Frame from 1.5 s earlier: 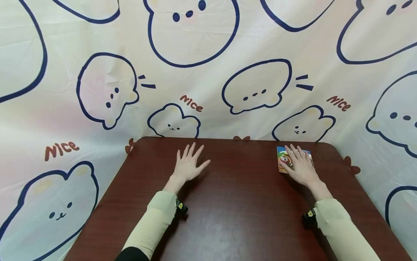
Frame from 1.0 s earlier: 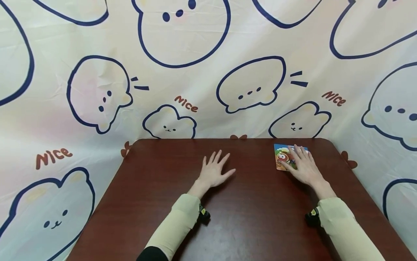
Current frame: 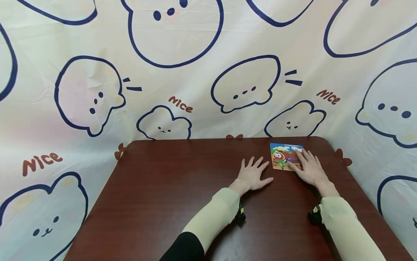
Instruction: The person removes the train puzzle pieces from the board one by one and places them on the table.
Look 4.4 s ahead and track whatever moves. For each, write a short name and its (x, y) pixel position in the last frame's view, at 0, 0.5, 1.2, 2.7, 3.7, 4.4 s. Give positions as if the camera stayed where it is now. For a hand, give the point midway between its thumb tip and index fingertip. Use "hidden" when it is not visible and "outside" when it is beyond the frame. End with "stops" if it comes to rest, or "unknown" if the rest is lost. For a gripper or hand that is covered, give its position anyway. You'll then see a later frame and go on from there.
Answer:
colorful train puzzle board: (287, 157) (287, 157) (278, 162) (235, 167) (215, 165) (214, 164)
right hand: (288, 157) (288, 159) (279, 164) (237, 169) (215, 167) (218, 162)

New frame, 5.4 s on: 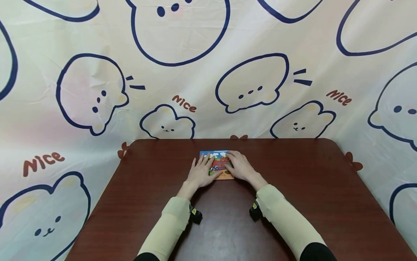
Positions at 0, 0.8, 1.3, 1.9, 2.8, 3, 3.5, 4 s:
white and red-brown puzzle piece: (225, 157) (225, 156) (226, 156) (226, 156) (226, 155) (226, 155) (242, 153) (254, 154)
right hand: (221, 160) (221, 157) (221, 156) (224, 155) (224, 154) (225, 153) (240, 152) (252, 153)

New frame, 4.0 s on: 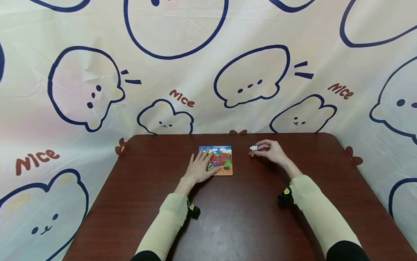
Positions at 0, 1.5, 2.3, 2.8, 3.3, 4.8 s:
white and red-brown puzzle piece: (253, 150) (262, 153) stops
right hand: (251, 149) (262, 152) (260, 144) (234, 146) (221, 147) (215, 152)

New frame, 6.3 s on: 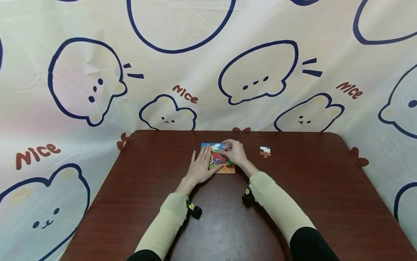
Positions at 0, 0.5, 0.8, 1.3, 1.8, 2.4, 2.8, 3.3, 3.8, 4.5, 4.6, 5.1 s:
blue sky and cloud puzzle piece: (218, 147) (218, 147) (221, 147) (234, 146) (244, 147) (250, 148) stops
right hand: (216, 147) (218, 146) (221, 145) (233, 145) (243, 146) (248, 148) (250, 149) (251, 150) (252, 148) (227, 143) (221, 144) (208, 147)

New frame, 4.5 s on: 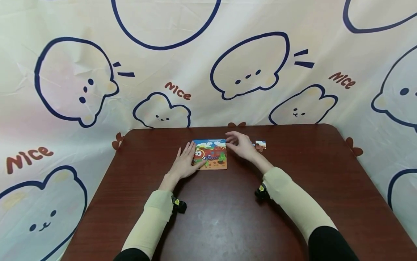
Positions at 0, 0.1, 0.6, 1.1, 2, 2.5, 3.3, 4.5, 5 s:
blue, white and green puzzle piece: (201, 146) (201, 146) (201, 146) (200, 145) (200, 145) (200, 145) (201, 145) (212, 142) (224, 142)
right hand: (222, 139) (216, 140) (203, 144) (200, 146) (196, 147) (197, 146) (196, 145) (210, 141) (223, 141)

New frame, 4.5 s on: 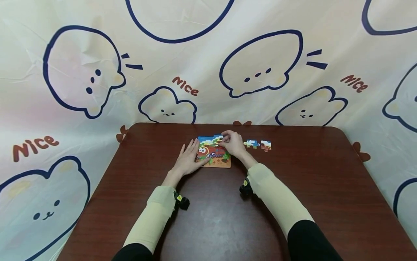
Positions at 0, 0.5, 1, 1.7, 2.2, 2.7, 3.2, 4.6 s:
blue, white and green puzzle piece: (218, 140) (230, 141) (235, 141) (239, 142) stops
right hand: (215, 138) (228, 140) (233, 140) (237, 141) (237, 142) (237, 142) (229, 147) (218, 150)

